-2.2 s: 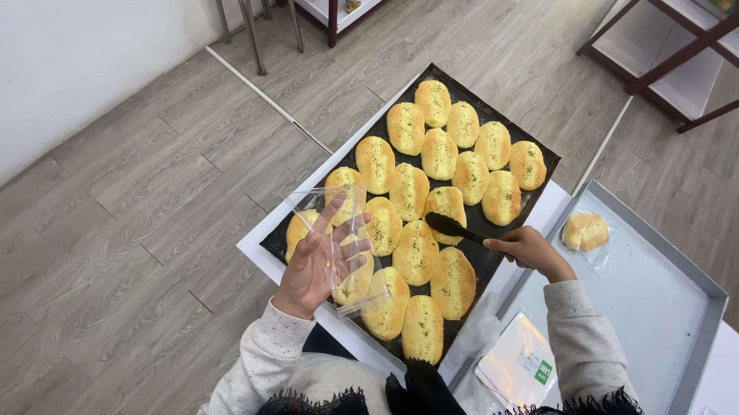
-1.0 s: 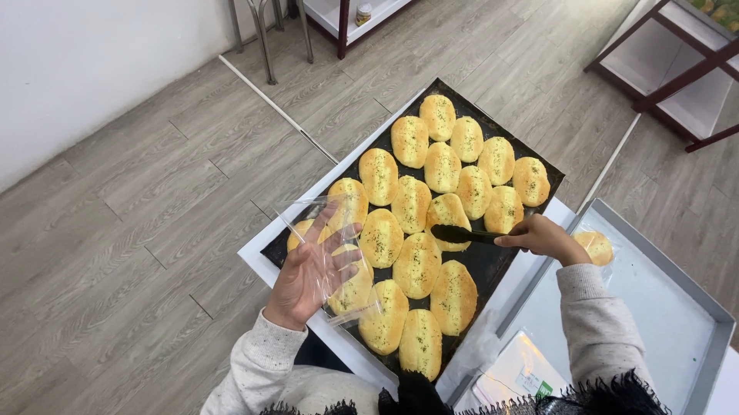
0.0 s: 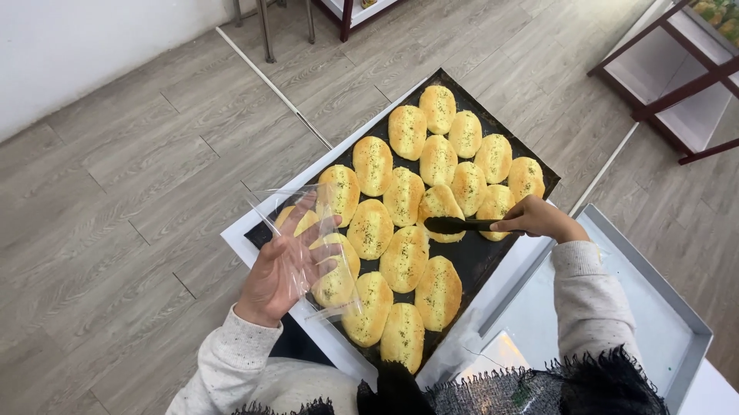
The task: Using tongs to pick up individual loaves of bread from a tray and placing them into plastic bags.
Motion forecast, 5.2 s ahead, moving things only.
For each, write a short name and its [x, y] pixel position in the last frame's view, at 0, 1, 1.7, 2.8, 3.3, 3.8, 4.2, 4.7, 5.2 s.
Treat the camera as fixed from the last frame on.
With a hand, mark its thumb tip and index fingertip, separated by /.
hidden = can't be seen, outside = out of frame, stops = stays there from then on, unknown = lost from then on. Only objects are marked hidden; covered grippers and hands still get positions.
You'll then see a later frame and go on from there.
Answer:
black tongs: [472, 226] [471, 228] [477, 277] [451, 275] [444, 269] [453, 268] [446, 260] [452, 257] [454, 254]
clear plastic bag: [307, 248] [301, 247] [325, 245] [334, 240] [322, 240] [328, 239] stops
oval herb-topped bread loaf: [442, 212] [442, 214] [435, 229] [436, 228] [433, 226] [438, 224] stops
left hand: [283, 239]/[313, 199] [279, 237]/[308, 194] [300, 229]/[336, 194] [315, 221]/[354, 192] [302, 224]/[340, 190] [308, 220]/[345, 190] [310, 225]/[345, 194] [307, 224]/[342, 192] [314, 221]/[347, 194]
right hand: [494, 232]/[502, 232] [493, 232]/[505, 238] [488, 285]/[492, 308] [461, 288]/[458, 316] [448, 287]/[451, 310] [463, 281]/[477, 287] [456, 277]/[468, 284] [469, 270]/[476, 276] [470, 268]/[482, 267]

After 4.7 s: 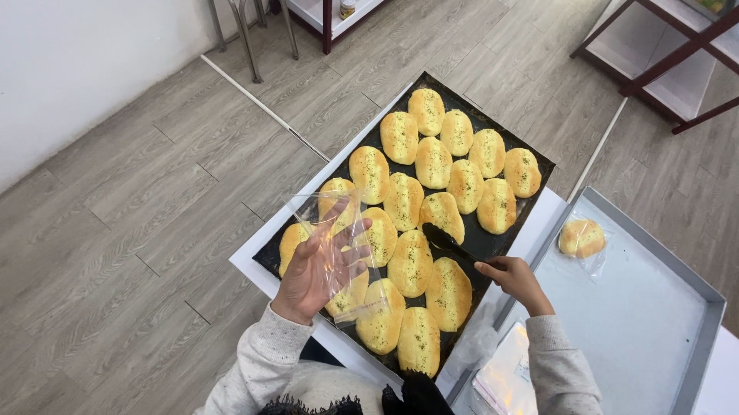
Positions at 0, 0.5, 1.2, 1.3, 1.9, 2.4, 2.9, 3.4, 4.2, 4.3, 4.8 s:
black tongs: [460, 251] [461, 249] [467, 244] [468, 242] [464, 245] [466, 241] [505, 276] [508, 308] [461, 396] [463, 399] outside
clear plastic bag: [337, 252] [341, 251] [343, 250] [339, 250] [345, 249] [338, 249] [322, 246] [321, 249] [285, 242] [287, 236] [480, 384]
left hand: [314, 238]/[344, 203] [321, 235]/[349, 203] [322, 237]/[349, 204] [318, 235]/[346, 203] [326, 235]/[354, 200] [318, 235]/[346, 199] [302, 231]/[339, 199] [302, 232]/[342, 211] [270, 227]/[318, 209] [273, 222]/[318, 203] [480, 348]/[499, 355]
right hand: [478, 263]/[485, 267] [478, 260]/[490, 258] [485, 252]/[495, 250] [485, 251]/[495, 250] [480, 254]/[491, 253] [484, 250]/[496, 247] [521, 285]/[517, 308] [523, 320]/[503, 355] outside outside outside

